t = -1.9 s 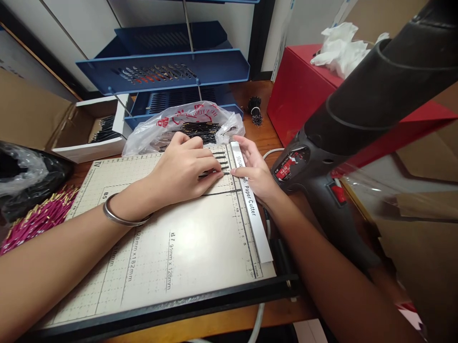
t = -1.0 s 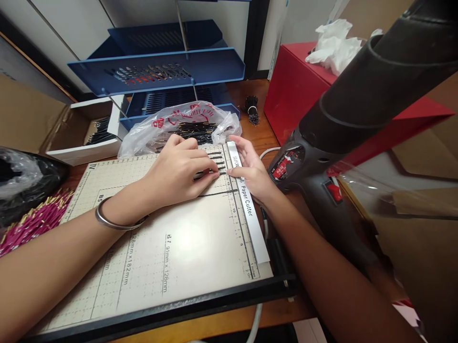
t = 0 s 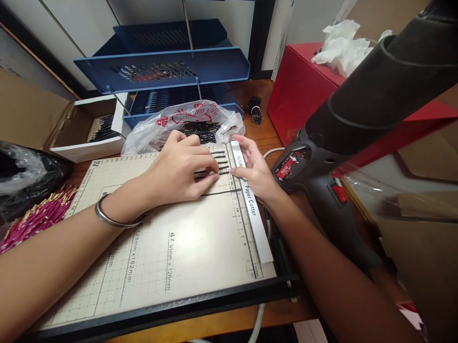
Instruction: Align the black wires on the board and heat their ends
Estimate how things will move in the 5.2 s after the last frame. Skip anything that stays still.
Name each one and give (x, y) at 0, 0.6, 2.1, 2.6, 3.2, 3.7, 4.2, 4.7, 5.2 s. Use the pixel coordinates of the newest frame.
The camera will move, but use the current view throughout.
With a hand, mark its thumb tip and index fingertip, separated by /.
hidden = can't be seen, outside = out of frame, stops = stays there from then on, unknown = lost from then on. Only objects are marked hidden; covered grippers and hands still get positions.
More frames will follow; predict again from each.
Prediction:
short black wire: (211, 173) (211, 174) (212, 174) (211, 174) (219, 174) (225, 175) (225, 175) (211, 176) (211, 175)
left hand: (218, 174)/(214, 177) (215, 173)/(213, 179) (221, 173)/(215, 176) (222, 172)/(216, 176) (227, 188)/(221, 191) (221, 179)/(218, 187) (221, 182)/(217, 187) (220, 172)/(214, 175) (221, 173)/(215, 176)

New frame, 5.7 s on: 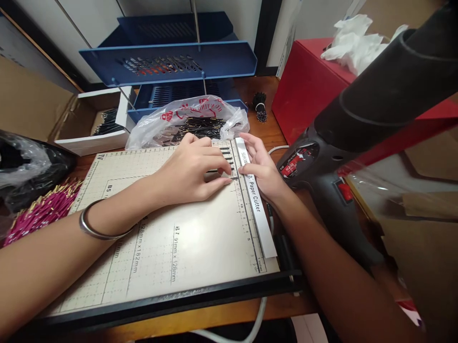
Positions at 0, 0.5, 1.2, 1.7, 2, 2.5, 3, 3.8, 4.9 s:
left hand: (232, 179)/(225, 180) (229, 176)/(225, 180) (223, 178)/(221, 183) (224, 178)/(220, 183) (225, 179)/(221, 183) (221, 179)/(217, 184) (221, 178)/(217, 182) (230, 177)/(224, 180) (223, 177)/(221, 181)
right hand: (239, 172)/(240, 137) (229, 176)/(237, 136) (237, 177)/(235, 135) stops

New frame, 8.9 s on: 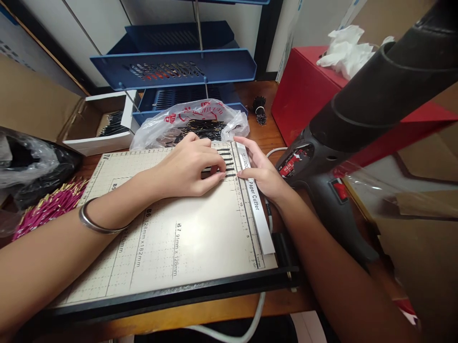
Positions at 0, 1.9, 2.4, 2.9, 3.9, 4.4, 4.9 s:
dark gray heat gun: (346, 135) (403, 71) hidden outside outside hidden hidden
left hand: (224, 174)/(220, 178) (182, 152)/(189, 156) (180, 153)/(185, 157) (184, 155)/(185, 162) (187, 157)/(168, 173) stops
right hand: (237, 176)/(232, 139) (451, 108)/(292, 108) unknown

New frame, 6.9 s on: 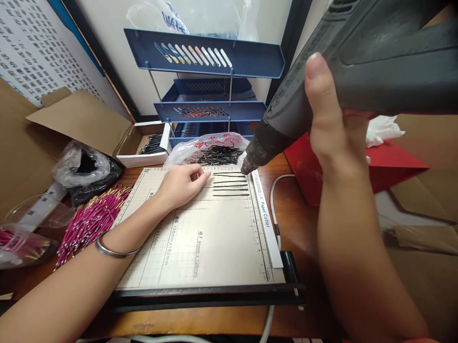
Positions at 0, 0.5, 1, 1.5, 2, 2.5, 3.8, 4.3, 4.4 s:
dark gray heat gun: (347, 52) (333, 61) (330, 62) (328, 66) (326, 66) (327, 71) (331, 69) (325, 66) (322, 66)
left hand: (210, 174)/(200, 185) (212, 175)/(207, 164) (213, 177)/(210, 163) (212, 174)/(212, 169) (219, 183)/(217, 167) (215, 178)/(213, 170) (214, 177)/(206, 186) (219, 184)/(216, 171) (222, 190)/(219, 169)
right hand: (305, 66)/(323, 41) (297, 73)/(305, 52) (307, 67)/(308, 45) (304, 73)/(304, 50) (299, 76)/(301, 53) (318, 70)/(321, 36) (332, 69)/(328, 27) (302, 73)/(298, 54) (300, 76)/(297, 58)

